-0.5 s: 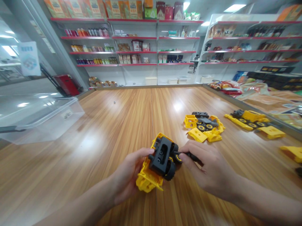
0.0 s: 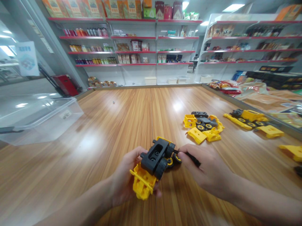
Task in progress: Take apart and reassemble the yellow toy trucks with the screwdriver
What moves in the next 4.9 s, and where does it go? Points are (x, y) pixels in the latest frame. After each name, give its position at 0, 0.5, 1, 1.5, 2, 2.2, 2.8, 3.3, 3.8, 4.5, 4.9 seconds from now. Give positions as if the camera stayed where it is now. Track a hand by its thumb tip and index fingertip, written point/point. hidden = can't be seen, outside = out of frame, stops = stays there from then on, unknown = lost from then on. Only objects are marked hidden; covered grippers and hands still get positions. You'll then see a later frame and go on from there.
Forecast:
yellow toy truck cab with black chassis: (155, 157) (156, 158) (157, 158) (159, 161) (162, 165) (161, 165) (162, 164) (161, 162) stops
yellow toy mixer drum body: (143, 183) (144, 186) (145, 186) (148, 188) (150, 192) (149, 192) (150, 190) (150, 188) (149, 186) stops
black screwdriver: (191, 158) (192, 160) (193, 160) (194, 161) (193, 165) (194, 166) (193, 164) (193, 162) stops
black toy wheel with yellow hub: (169, 150) (172, 151) (172, 153) (174, 153) (177, 157) (177, 157) (177, 157) (176, 156) (175, 154) (177, 156) (177, 156)
black toy wheel with yellow hub: (160, 168) (164, 171) (164, 173) (168, 176) (172, 182) (171, 181) (171, 180) (170, 178) (169, 176) (171, 180) (169, 177)
left hand: (149, 151)/(164, 167) (151, 153)/(167, 170) (152, 154)/(168, 170) (152, 155)/(167, 168) (157, 155)/(170, 167) (156, 154)/(170, 172) (156, 153)/(170, 172) (156, 152)/(169, 169) (155, 151)/(167, 169) (157, 153)/(167, 165) (154, 150)/(168, 165)
right hand: (181, 155)/(180, 160) (181, 157)/(182, 165) (182, 156)/(187, 170) (182, 157)/(181, 163) (179, 161)/(184, 176) (182, 161)/(185, 173) (181, 159)/(189, 175) (180, 159)/(184, 170) (178, 159)/(180, 165) (176, 161)/(178, 159) (178, 164)/(181, 154)

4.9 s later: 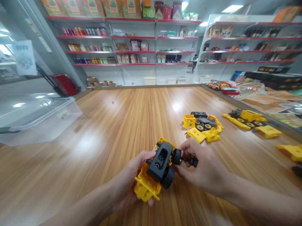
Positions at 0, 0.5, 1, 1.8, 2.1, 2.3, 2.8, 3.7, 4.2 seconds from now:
yellow toy truck cab with black chassis: (159, 161) (159, 159) (160, 161) (152, 149) stops
yellow toy mixer drum body: (147, 186) (147, 184) (149, 186) (143, 174) stops
black screwdriver: (190, 161) (193, 160) (193, 162) (191, 166) (191, 168) (191, 169) (191, 165) hidden hidden
black toy wheel with yellow hub: (176, 156) (174, 153) (175, 154) (181, 166) (181, 171) (181, 174) stops
black toy wheel with yellow hub: (168, 178) (168, 174) (170, 177) (161, 160) stops
left hand: (154, 151)/(168, 165) (152, 150)/(166, 163) (154, 152)/(169, 165) (146, 144)/(158, 155) (146, 144)/(157, 154) stops
right hand: (177, 165)/(180, 155) (182, 158)/(180, 148) (181, 159)/(181, 148) (184, 171)/(179, 163) unknown

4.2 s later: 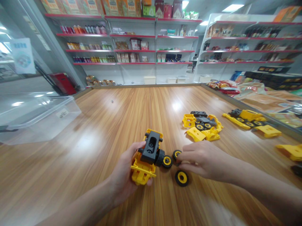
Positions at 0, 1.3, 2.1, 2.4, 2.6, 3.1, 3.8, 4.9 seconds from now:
yellow toy truck cab with black chassis: (151, 148) (151, 148) (151, 148) (150, 148) (151, 148) (159, 152) (162, 160) (162, 155)
yellow toy mixer drum body: (143, 172) (142, 172) (142, 172) (142, 172) (143, 173) (154, 177) (157, 186) (156, 182)
black screwdriver: hidden hidden hidden (187, 157) (192, 158) (190, 166) (193, 172) (192, 171)
black toy wheel with yellow hub: (182, 178) (181, 179) (183, 169) (183, 169) (183, 169) hidden hidden hidden
black toy wheel with yellow hub: (159, 158) (160, 158) (159, 157) (159, 157) (159, 158) (171, 163) (175, 175) (174, 167)
left hand: (145, 143)/(155, 153) (145, 144)/(156, 153) (145, 143)/(155, 152) (146, 143)/(157, 151) (146, 142)/(157, 151) (156, 156)/(164, 153) (160, 167)/(168, 150) (159, 157)/(167, 152)
right hand: (182, 166)/(183, 168) (184, 177)/(179, 176) (182, 159)/(180, 163) (182, 158)/(174, 156) (181, 159)/(174, 156) (176, 169)/(179, 174) (178, 172)/(187, 187) (179, 170)/(185, 181)

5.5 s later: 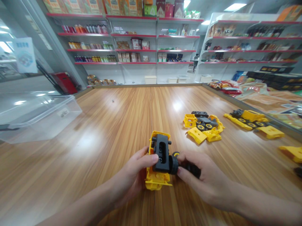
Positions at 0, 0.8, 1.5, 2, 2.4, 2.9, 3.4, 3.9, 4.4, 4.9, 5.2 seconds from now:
yellow toy truck cab with black chassis: (161, 153) (161, 153) (162, 154) (161, 153) (158, 149) (150, 142) (149, 142) (150, 144) (160, 154) (163, 158) (164, 159)
yellow toy mixer drum body: (156, 180) (156, 179) (157, 179) (156, 179) (154, 175) (149, 166) (148, 165) (149, 167) (152, 177) (147, 177) (148, 176)
black screwdriver: (191, 168) (193, 169) (192, 170) (193, 171) (194, 167) (191, 170) (188, 173) (186, 176) (195, 169) (186, 154) (186, 158)
black toy wheel with yellow hub: (174, 165) (174, 165) (176, 167) (175, 167) (177, 163) (173, 180) (170, 181) (174, 173) stops
left hand: (160, 156)/(165, 152) (160, 156)/(165, 151) (160, 158)/(164, 149) (160, 158)/(164, 147) (156, 153)/(161, 148) (147, 145)/(157, 147) (146, 144)/(155, 146) (148, 146)/(155, 145) (154, 150)/(164, 146) (155, 149)/(166, 154) (155, 150)/(166, 156)
right hand: (178, 170)/(181, 176) (179, 167)/(182, 177) (179, 171)/(181, 178) (181, 180)/(175, 159) (178, 174)/(176, 159) (183, 192)/(171, 183) (180, 191)/(175, 190) (180, 179)/(178, 178) (185, 165)/(174, 160) (185, 160)/(183, 149) (186, 160)/(180, 154)

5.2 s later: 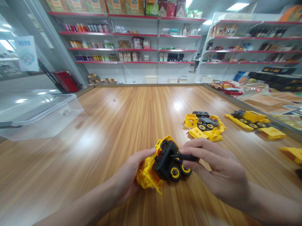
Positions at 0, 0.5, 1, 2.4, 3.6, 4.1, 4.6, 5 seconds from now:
yellow toy truck cab with black chassis: (165, 158) (166, 151) (166, 153) (168, 157) stops
yellow toy mixer drum body: (149, 175) (150, 167) (151, 169) (149, 175) (152, 179) stops
black screwdriver: (188, 158) (190, 151) (192, 155) (190, 172) (186, 165) (188, 161) (188, 160) (188, 163)
left hand: (157, 149)/(167, 155) (159, 153)/(164, 142) (158, 153)/(166, 146) (157, 152)/(168, 149) (168, 164)/(168, 155) (160, 149)/(163, 143) stops
right hand: (188, 160)/(182, 153) (185, 153)/(182, 146) (184, 158)/(182, 152) (184, 176)/(181, 168) (186, 166)/(178, 168) (185, 161)/(177, 149) (184, 165)/(181, 157) (183, 166)/(180, 155)

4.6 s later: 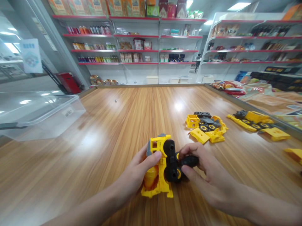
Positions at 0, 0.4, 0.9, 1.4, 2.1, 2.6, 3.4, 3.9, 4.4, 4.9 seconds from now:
yellow toy truck cab with black chassis: (168, 156) (168, 157) (168, 156) (167, 155) (166, 154) (168, 154) (171, 157) (167, 155) (158, 147) (176, 159)
yellow toy mixer drum body: (154, 179) (153, 180) (152, 179) (151, 178) (151, 176) (152, 179) (152, 179) (150, 175) (146, 168) (154, 181)
black screwdriver: (189, 161) (190, 164) (190, 166) (191, 168) (191, 170) (191, 171) (192, 170) (193, 171) (189, 164) hidden
left hand: (162, 151)/(165, 142) (163, 152)/(166, 143) (162, 151)/(164, 144) (162, 151)/(165, 148) (160, 150)/(165, 149) (166, 160)/(166, 146) (170, 160)/(167, 144) (161, 148)/(164, 145) (153, 143)/(157, 146) (165, 156)/(171, 147)
right hand: (185, 166)/(182, 157) (185, 167)/(181, 156) (185, 169)/(181, 151) (185, 172)/(178, 155) (187, 172)/(174, 166) (177, 172)/(169, 165) (177, 172)/(175, 174) (181, 172)/(177, 172) (184, 166)/(178, 165) (177, 167)/(170, 162)

